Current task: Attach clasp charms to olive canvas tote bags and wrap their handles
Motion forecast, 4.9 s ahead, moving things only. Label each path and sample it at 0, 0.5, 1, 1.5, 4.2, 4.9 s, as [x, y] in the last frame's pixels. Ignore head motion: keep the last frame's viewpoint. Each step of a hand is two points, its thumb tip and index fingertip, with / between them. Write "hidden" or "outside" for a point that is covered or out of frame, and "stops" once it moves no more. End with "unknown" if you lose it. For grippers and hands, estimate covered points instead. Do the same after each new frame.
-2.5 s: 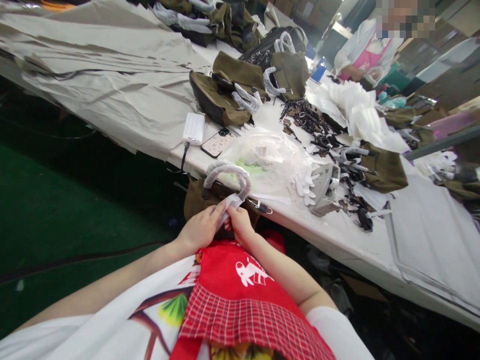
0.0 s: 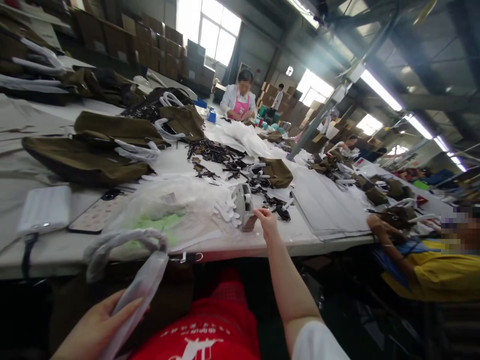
olive canvas tote bag with white-wrapped handles: hidden [120, 299] [109, 296] [110, 297] hidden [121, 299]
right hand: [255, 211]/[254, 214] [251, 227]/[253, 231] [145, 294]/[156, 298] [142, 300]/[161, 307] [255, 215]/[255, 218] [238, 235]/[242, 239]

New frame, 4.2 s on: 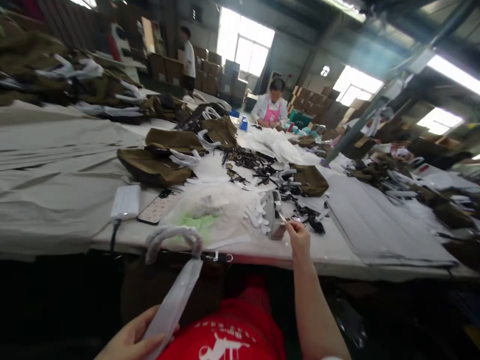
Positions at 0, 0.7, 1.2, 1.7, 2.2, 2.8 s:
olive canvas tote bag with white-wrapped handles: hidden [172, 281] [161, 282] [163, 283] [166, 282] [178, 292]
right hand: [287, 223]/[287, 226] [269, 242]/[272, 246] [186, 305]/[193, 311] [180, 311]/[199, 315] [190, 307]/[194, 306] [214, 284]/[221, 270]

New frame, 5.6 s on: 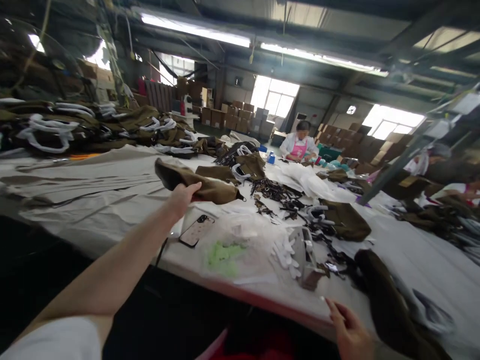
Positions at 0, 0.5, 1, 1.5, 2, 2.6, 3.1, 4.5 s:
olive canvas tote bag with white-wrapped handles: [201, 185] [204, 305] [205, 348] [208, 339] [207, 346] [197, 343] [208, 340] [214, 335]
left hand: [203, 185]/[203, 187] outside [197, 303]/[203, 285] [208, 301]/[208, 309] [206, 332]/[209, 327] [209, 304]/[213, 310] [202, 296]/[204, 296] [204, 294]/[207, 287]

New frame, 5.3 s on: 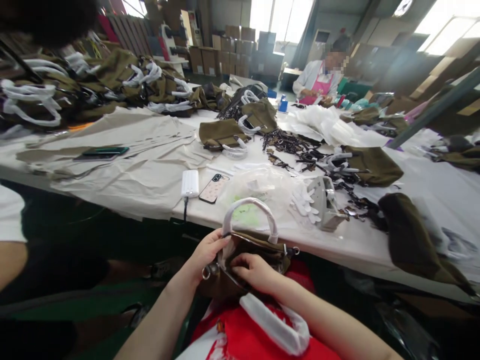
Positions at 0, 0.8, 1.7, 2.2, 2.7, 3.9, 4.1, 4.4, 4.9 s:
olive canvas tote bag with white-wrapped handles: [244, 265] [250, 267] [244, 267] [245, 271] [242, 270] [236, 276] [246, 265] [242, 272] [244, 269]
left hand: [235, 238]/[236, 233] [249, 245]/[249, 239] [240, 246]/[241, 244] [243, 248]/[244, 250] [236, 245]/[237, 249] [219, 247]/[230, 242] [217, 253]/[231, 247] stops
right hand: [235, 270]/[229, 267] [270, 248]/[271, 242] [248, 253]/[242, 249] [251, 249]/[246, 245] unknown

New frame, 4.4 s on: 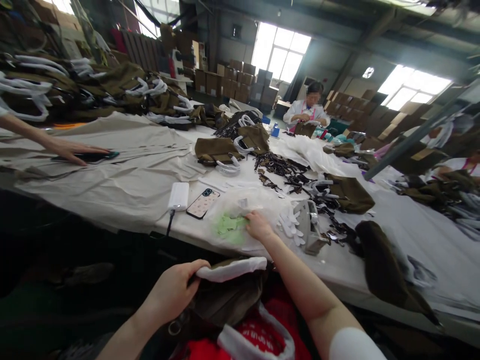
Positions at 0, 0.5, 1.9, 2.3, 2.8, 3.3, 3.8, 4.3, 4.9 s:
olive canvas tote bag with white-wrapped handles: [225, 297] [227, 293] [215, 288] [215, 297] [218, 296] [218, 302] [222, 298] [241, 291] [249, 311]
left hand: [197, 278]/[213, 271] [198, 276]/[213, 269] [202, 260]/[208, 260] [211, 262]/[212, 265] [214, 268]/[213, 276] [215, 273]/[216, 276] [215, 272]/[217, 276] [223, 282]/[235, 275] [229, 290]/[229, 292]
right hand: [249, 224]/[245, 218] [248, 223]/[246, 217] [249, 241]/[242, 235] [214, 275]/[206, 279] [226, 273]/[219, 276] [222, 276]/[217, 272] [203, 303]/[196, 310] [216, 294]/[214, 301] [247, 287]/[241, 271]

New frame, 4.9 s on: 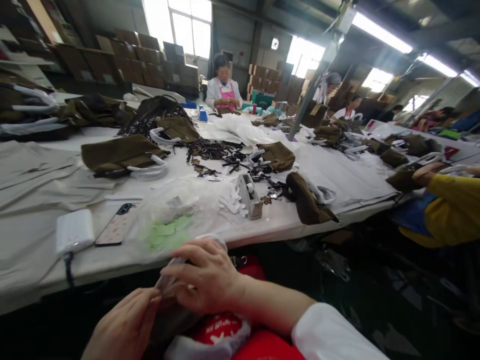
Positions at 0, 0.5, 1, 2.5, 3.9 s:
olive canvas tote bag with white-wrapped handles: [184, 310] [186, 328] [193, 299] [191, 304] [160, 327]
left hand: [155, 305]/[164, 304] [176, 285]/[176, 297] [169, 274]/[172, 277] [169, 281]/[171, 290] [139, 283]/[154, 300]
right hand: [170, 291]/[164, 279] [183, 296]/[182, 291] [270, 228]/[268, 226] [213, 234]/[205, 231] [158, 307]/[158, 323]

